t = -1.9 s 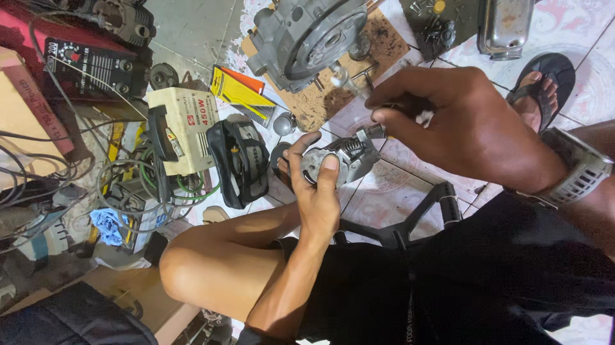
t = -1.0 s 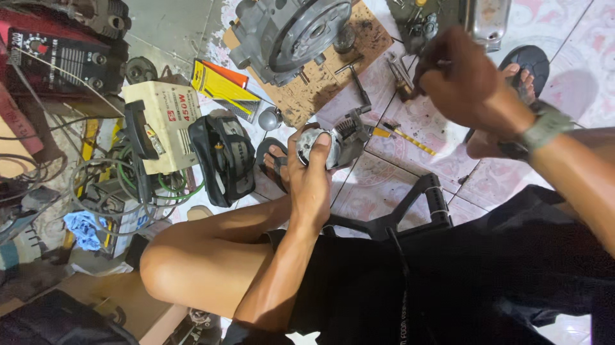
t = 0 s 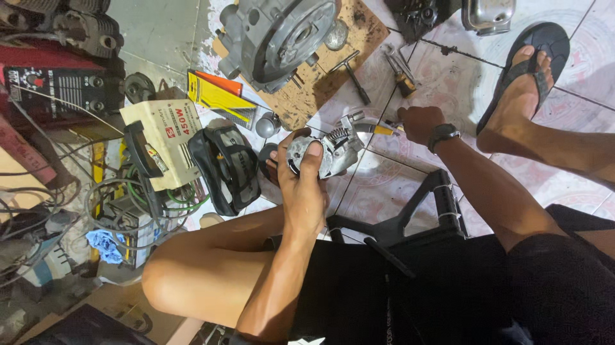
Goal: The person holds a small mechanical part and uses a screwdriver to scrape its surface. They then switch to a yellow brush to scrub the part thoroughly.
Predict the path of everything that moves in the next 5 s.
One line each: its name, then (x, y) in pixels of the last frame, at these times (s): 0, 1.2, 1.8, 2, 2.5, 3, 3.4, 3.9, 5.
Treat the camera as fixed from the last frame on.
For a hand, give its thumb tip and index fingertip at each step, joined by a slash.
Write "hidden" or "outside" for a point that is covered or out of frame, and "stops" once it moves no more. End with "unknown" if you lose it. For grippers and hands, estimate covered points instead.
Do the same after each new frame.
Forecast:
round metal engine part with spring: (323, 153) (320, 138) (317, 156) (311, 157) (313, 156) (305, 152) (305, 154) (312, 157) (303, 160)
silver combination wrench: (396, 124) (412, 31) (399, 72) (380, 122) (376, 127) (371, 132) (365, 135) (355, 129) (340, 137)
left hand: (313, 145)/(303, 132) (306, 131)/(297, 120) (304, 152)/(294, 135) (298, 154)/(289, 138) (302, 153)/(289, 134) (309, 153)/(281, 135) (309, 156)/(286, 141) (305, 157)/(298, 144) (286, 155)/(284, 136)
right hand: (406, 123)/(404, 117) (420, 17)/(423, 10) (395, 78)/(393, 71) (394, 136)/(409, 138) (393, 141)/(361, 114) (380, 149)/(354, 109) (366, 150)/(352, 113) (362, 145)/(343, 109) (355, 155)/(356, 130)

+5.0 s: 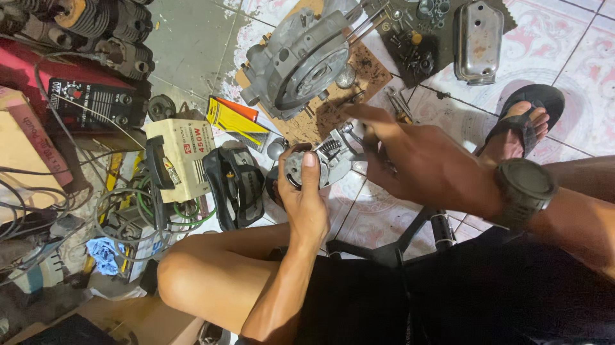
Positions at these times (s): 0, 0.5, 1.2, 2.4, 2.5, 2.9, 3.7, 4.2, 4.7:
round metal engine part with spring: (321, 164) (340, 175) (317, 158) (325, 163) (320, 161) (317, 160) (325, 162) (315, 162) (335, 174)
silver combination wrench: (357, 142) (383, 124) (362, 130) (381, 124) (372, 128) (367, 143) (383, 125) (365, 141) (390, 128)
left hand: (308, 157)/(305, 143) (333, 169)/(323, 153) (311, 149)/(302, 144) (322, 154)/(309, 147) (316, 151)/(305, 145) (307, 151)/(305, 144) (321, 153)/(309, 147) (305, 155)/(304, 146) (329, 166)/(322, 150)
right hand: (369, 160)/(373, 134) (391, 114)/(379, 97) (379, 155)/(372, 139) (403, 119)/(390, 108) (385, 127)/(390, 126) (383, 161)/(376, 142) (398, 111)/(401, 119) (376, 153)/(393, 159) (395, 110)/(401, 97)

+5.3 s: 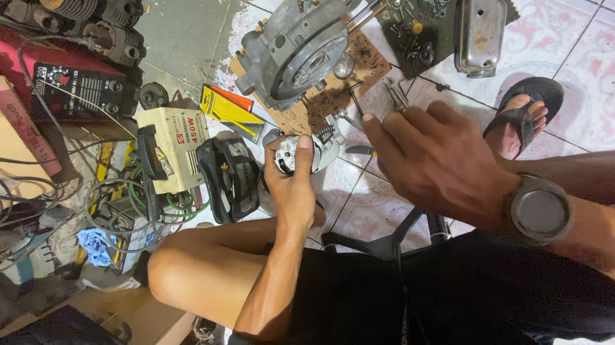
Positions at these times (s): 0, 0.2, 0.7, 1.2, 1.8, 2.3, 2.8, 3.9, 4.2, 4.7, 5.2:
round metal engine part with spring: (308, 152) (310, 153) (329, 167) (324, 160) (310, 155) (331, 166) (309, 151) (326, 169) (320, 162) (305, 152) (320, 166)
silver combination wrench: (357, 126) (359, 129) (386, 125) (384, 117) (363, 134) (388, 120) (361, 120) (385, 123) (384, 112) (357, 126) (377, 122)
left hand: (302, 141)/(296, 136) (300, 142)/(296, 136) (322, 158)/(317, 145) (323, 150)/(309, 142) (301, 145)/(298, 138) (328, 159)/(313, 141) (304, 142)/(292, 138) (321, 163)/(309, 142) (318, 155)/(303, 140) (297, 144)/(288, 136) (310, 159)/(307, 142)
right hand: (377, 138)/(369, 119) (375, 150)/(367, 125) (392, 115)/(389, 103) (398, 92)/(405, 101) (375, 154)/(372, 141) (399, 92)/(399, 87) (381, 126)/(372, 120) (396, 104)/(385, 90) (391, 98)/(396, 91) (378, 145)/(361, 125) (389, 116)/(381, 104)

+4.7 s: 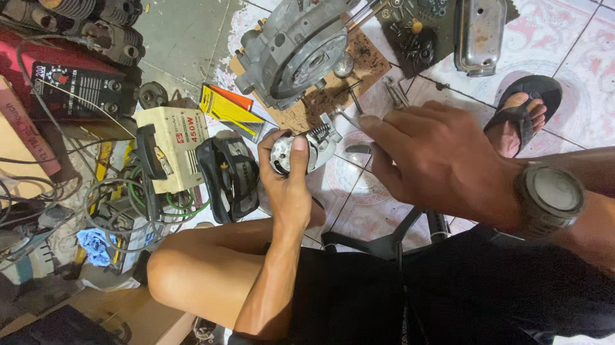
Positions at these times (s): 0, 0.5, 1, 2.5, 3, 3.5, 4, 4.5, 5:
round metal engine part with spring: (305, 151) (320, 165) (321, 161) (316, 159) (303, 152) (315, 167) (312, 162) (299, 155) (321, 170)
silver combination wrench: (357, 125) (378, 121) (382, 113) (377, 116) (358, 132) (375, 118) (375, 111) (352, 132) (379, 121)
left hand: (297, 143)/(288, 135) (310, 158)/(307, 141) (320, 153)/(304, 139) (315, 150)/(300, 140) (294, 144)/(288, 132) (306, 159)/(303, 142) (309, 152)/(296, 141) (288, 145)/(284, 138) (316, 162)/(307, 145)
right hand: (379, 144)/(362, 124) (390, 115)/(381, 102) (397, 88)/(394, 86) (384, 98)/(391, 97) (372, 154)/(373, 143) (386, 106)/(383, 96) (383, 94)/(383, 91) (363, 151)/(356, 128) (384, 99)/(379, 84)

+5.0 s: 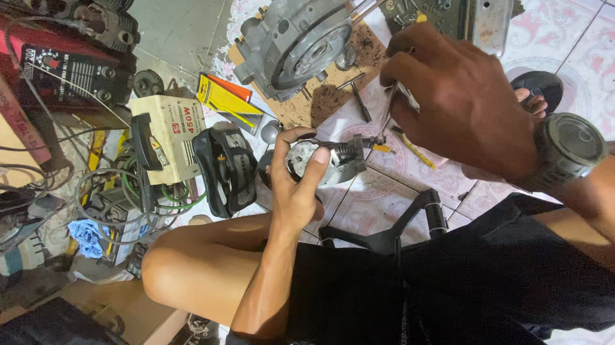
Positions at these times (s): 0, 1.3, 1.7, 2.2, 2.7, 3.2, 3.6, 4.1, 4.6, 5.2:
round metal engine part with spring: (326, 161) (301, 160) (285, 190) (259, 240) (260, 246) (268, 235) (266, 234) (259, 234) (258, 244) (270, 241)
silver combination wrench: (388, 112) (353, 115) (332, 120) (278, 186) (256, 215) (281, 186) (285, 181) (280, 215) (297, 200) (283, 180)
left hand: (322, 153)/(312, 136) (287, 149)/(289, 145) (273, 185)/(269, 166) (249, 239)/(238, 220) (253, 243)/(245, 229) (264, 233)/(245, 224) (261, 233)/(244, 224) (250, 236)/(238, 226) (248, 245)/(239, 229) (264, 240)/(248, 227)
right hand: (394, 88)/(390, 73) (363, 114)/(364, 111) (338, 110)/(326, 112) (288, 172)/(256, 174) (263, 211)/(243, 201) (283, 195)/(272, 180) (286, 193)/(280, 179) (275, 216)/(265, 210) (287, 203)/(283, 199) (286, 188)/(284, 180)

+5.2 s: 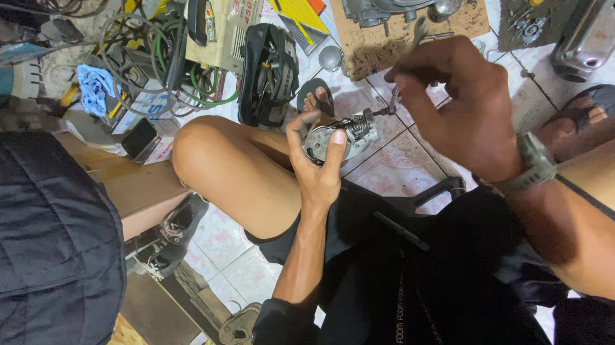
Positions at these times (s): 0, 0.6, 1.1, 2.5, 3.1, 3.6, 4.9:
round metal engine part with spring: (340, 139) (321, 127) (343, 138) (373, 117) (410, 129) (407, 129) (419, 94)
silver combination wrench: (406, 63) (389, 107) (402, 76) (479, 81) (510, 77) (518, 84) (514, 38)
left hand: (338, 134)/(319, 117) (311, 123)/(303, 115) (336, 129)/(330, 114) (371, 111)/(367, 97) (412, 121)/(406, 103) (412, 124)/(394, 101) (424, 87)/(412, 62)
right hand: (402, 76)/(411, 62) (385, 116)/(396, 108) (409, 80)/(412, 54) (482, 90)/(499, 94) (515, 81)/(518, 67) (526, 85)/(521, 68) (528, 34)/(531, 11)

